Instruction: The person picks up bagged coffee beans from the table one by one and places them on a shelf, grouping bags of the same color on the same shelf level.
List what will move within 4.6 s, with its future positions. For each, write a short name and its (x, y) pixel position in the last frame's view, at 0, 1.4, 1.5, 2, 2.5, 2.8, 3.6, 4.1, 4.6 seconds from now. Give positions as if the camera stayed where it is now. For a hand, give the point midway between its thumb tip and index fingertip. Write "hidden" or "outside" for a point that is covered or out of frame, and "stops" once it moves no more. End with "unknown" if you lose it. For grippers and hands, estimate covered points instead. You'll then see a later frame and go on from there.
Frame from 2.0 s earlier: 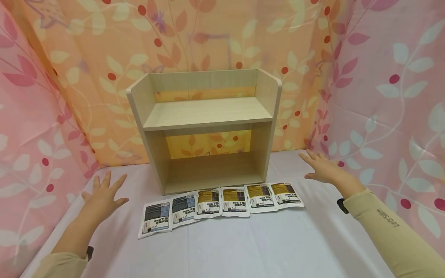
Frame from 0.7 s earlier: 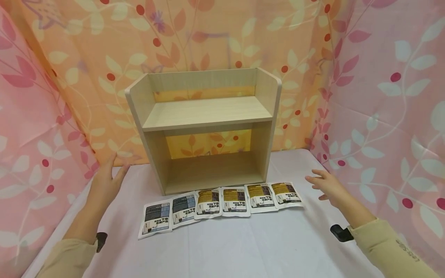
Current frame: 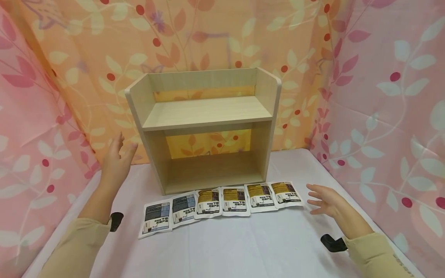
left hand: (124, 136) (126, 100) (127, 98) stops
right hand: (312, 186) (300, 203) (300, 203) (298, 203) (296, 200) (296, 199) (297, 196) (299, 196) (299, 192)

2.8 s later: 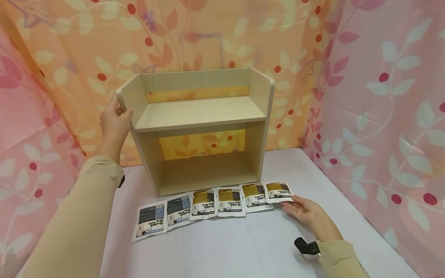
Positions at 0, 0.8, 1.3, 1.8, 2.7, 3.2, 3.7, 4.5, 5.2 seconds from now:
yellow and white coffee bag: (279, 192) (280, 190) (282, 191) (282, 186) (273, 177) (268, 173) (264, 167) (260, 156) (262, 145)
right hand: (291, 198) (292, 195) (294, 195) (293, 191) (287, 181) (283, 176) (281, 173) (278, 161) (282, 150)

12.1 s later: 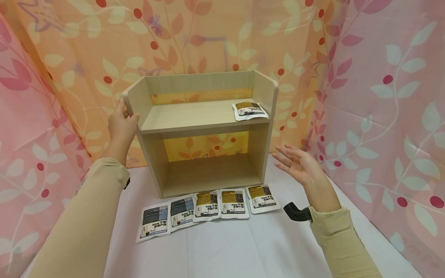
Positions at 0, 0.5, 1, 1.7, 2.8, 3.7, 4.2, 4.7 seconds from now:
right hand: (286, 144) (287, 150) (288, 156) (287, 168) (288, 188) (284, 202) (276, 208) (275, 205)

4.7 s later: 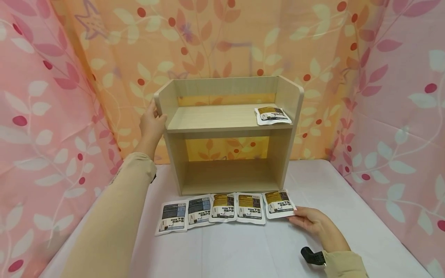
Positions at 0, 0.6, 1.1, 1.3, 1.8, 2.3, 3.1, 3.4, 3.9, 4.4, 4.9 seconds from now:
yellow and white coffee bag: (279, 204) (281, 202) (282, 198) (282, 196) (279, 188) (274, 178) (271, 166) (270, 162) (266, 152) (261, 143) (255, 134)
right hand: (293, 213) (294, 210) (296, 206) (295, 203) (293, 195) (291, 185) (291, 173) (290, 169) (288, 160) (281, 149) (273, 140)

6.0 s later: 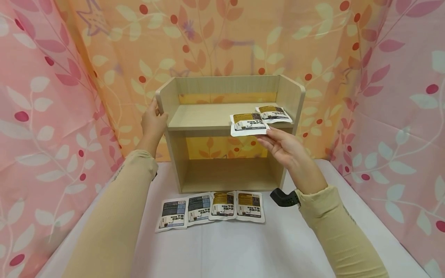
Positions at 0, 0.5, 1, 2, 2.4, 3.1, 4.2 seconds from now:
yellow and white coffee bag: (248, 124) (245, 122) (243, 116) stops
right hand: (267, 129) (261, 125) (259, 121) (259, 122) (265, 131) (273, 160) (275, 199)

